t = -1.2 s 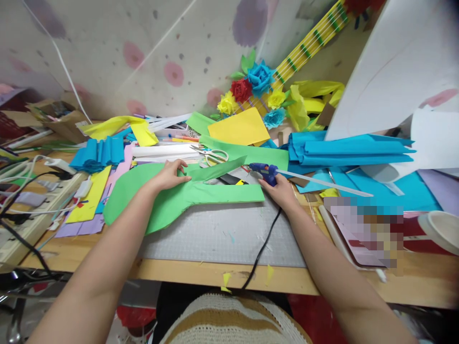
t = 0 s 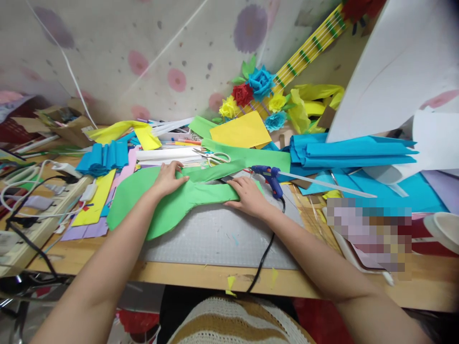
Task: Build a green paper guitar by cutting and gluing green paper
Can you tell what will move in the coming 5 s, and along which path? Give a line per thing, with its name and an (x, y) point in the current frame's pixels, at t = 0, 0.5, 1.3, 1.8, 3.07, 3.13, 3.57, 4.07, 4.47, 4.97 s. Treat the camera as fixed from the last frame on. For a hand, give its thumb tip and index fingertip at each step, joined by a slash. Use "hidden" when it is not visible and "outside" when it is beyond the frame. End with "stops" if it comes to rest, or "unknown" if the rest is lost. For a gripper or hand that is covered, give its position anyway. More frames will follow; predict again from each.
green paper guitar: (171, 199) (163, 193) (135, 149) (175, 168) (185, 209) (186, 209) (181, 181) (174, 134) (188, 174) (198, 179)
white-handled scissors: (214, 157) (214, 157) (214, 157) (214, 157) (210, 157) (210, 156) (219, 157) (232, 110) (215, 192) (225, 204)
left hand: (188, 178)/(183, 169) (148, 145)/(147, 145) (122, 173)/(117, 158) (208, 192)/(196, 172) (164, 166)/(156, 166) (164, 166)/(156, 165) (137, 145)/(135, 142) (154, 158)/(125, 144) (167, 197)/(167, 181) (180, 202)/(186, 199)
right hand: (225, 204)/(225, 184) (224, 195)/(224, 177) (183, 138)/(199, 117) (199, 171)/(197, 155) (217, 164)/(218, 161) (217, 163)/(217, 160) (213, 159)/(212, 166) (214, 140)/(219, 123) (220, 190)/(216, 185) (232, 205)/(227, 196)

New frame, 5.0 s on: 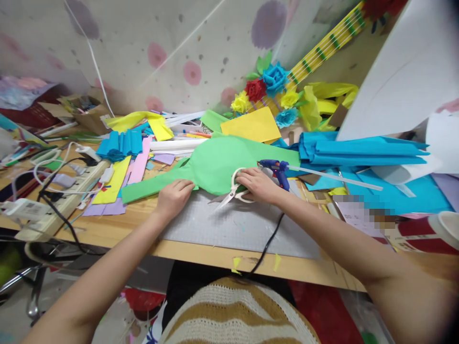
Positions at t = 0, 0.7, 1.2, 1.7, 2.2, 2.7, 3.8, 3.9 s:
white-handled scissors: (234, 192) (227, 183) (220, 180) (222, 182) (222, 182) (221, 183) (239, 180) (240, 175)
left hand: (191, 188)/(196, 186) (186, 186)/(189, 187) (187, 188)/(189, 188) (187, 188)/(189, 189) (186, 188)/(188, 188) (184, 188)/(185, 189) (190, 187)/(188, 162) (189, 182)/(184, 157)
right hand: (240, 194)/(235, 185) (210, 178)/(231, 198) (206, 176)/(226, 193) (208, 179)/(227, 192) (208, 181)/(228, 192) (210, 182)/(229, 192) (229, 182)/(241, 193) (235, 179)/(242, 188)

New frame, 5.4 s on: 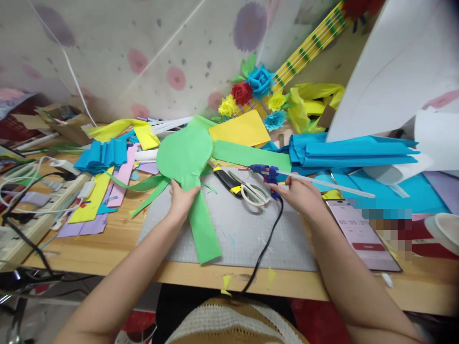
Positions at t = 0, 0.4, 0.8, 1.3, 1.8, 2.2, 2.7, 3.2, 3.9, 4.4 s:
blue hot glue gun: (268, 173) (271, 166) (244, 152) (239, 155) (233, 161) (230, 164) stops
right hand: (270, 184)/(282, 188) (263, 173)/(265, 175) (237, 160)/(241, 165) (233, 164)/(237, 172) (226, 169)/(231, 175) (223, 172)/(227, 176) stops

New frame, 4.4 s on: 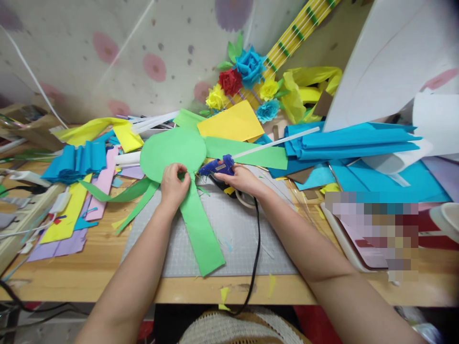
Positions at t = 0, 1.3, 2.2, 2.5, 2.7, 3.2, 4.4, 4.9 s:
blue hot glue gun: (219, 166) (225, 160) (234, 152) (235, 152) (235, 152) (234, 153) (251, 147) (266, 169)
left hand: (186, 174)/(185, 172) (184, 179)/(190, 165) (185, 181)/(194, 159) (186, 182)/(194, 158) (182, 181)/(184, 158) (195, 173)/(190, 162) (183, 168)/(186, 164) (187, 176)/(190, 166)
right hand: (214, 175)/(218, 176) (220, 169)/(226, 174) (228, 159)/(234, 168) (228, 159)/(235, 168) (228, 159)/(235, 168) (228, 159)/(235, 169) (243, 152)/(248, 165) (260, 174)/(262, 173)

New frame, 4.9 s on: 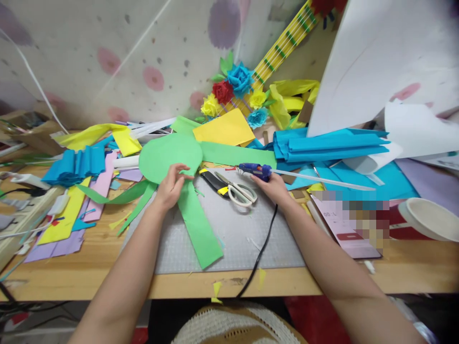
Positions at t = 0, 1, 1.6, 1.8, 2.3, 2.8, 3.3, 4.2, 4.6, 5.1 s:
green paper guitar: (176, 162) (180, 166) (178, 167) (181, 172) (177, 169) (182, 171) (183, 169) (181, 177) (181, 174) (156, 170)
left hand: (183, 177)/(185, 168) (191, 172)/(188, 160) (202, 175)/(189, 160) (183, 156)/(185, 164) (197, 173)/(196, 176) (192, 158)/(190, 166) (168, 157)/(169, 169) (193, 198)/(193, 200) (192, 211)/(209, 196) (202, 192)/(206, 177)

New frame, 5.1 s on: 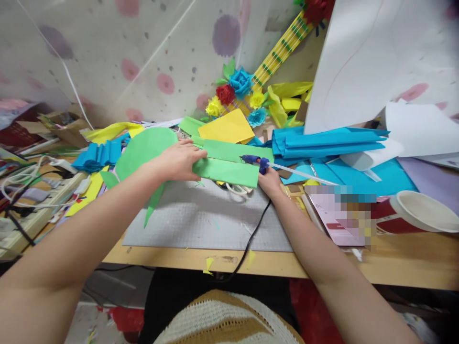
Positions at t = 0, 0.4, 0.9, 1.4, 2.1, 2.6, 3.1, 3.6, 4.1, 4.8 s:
green paper guitar: (162, 155) (151, 181) stops
blue hot glue gun: (257, 162) (267, 157) (240, 168) (232, 171) (232, 171) (232, 171) (232, 171) (232, 171) (232, 171) (237, 167)
left hand: (200, 176)/(204, 164) (203, 179)/(199, 164) (203, 179)/(207, 171) (200, 179)/(207, 172) (199, 180)/(198, 154) (197, 181)/(196, 153) (197, 182)/(196, 154) (197, 183)/(196, 154) (197, 183)/(196, 154) (199, 184)/(200, 155)
right hand: (251, 167)/(255, 167) (259, 160)/(260, 163) (233, 173)/(237, 177) (226, 176)/(230, 177) (227, 176)/(229, 177) (227, 176)/(230, 177) (227, 176)/(230, 178) (227, 176)/(231, 177) (228, 176)/(230, 178) (231, 173)/(234, 179)

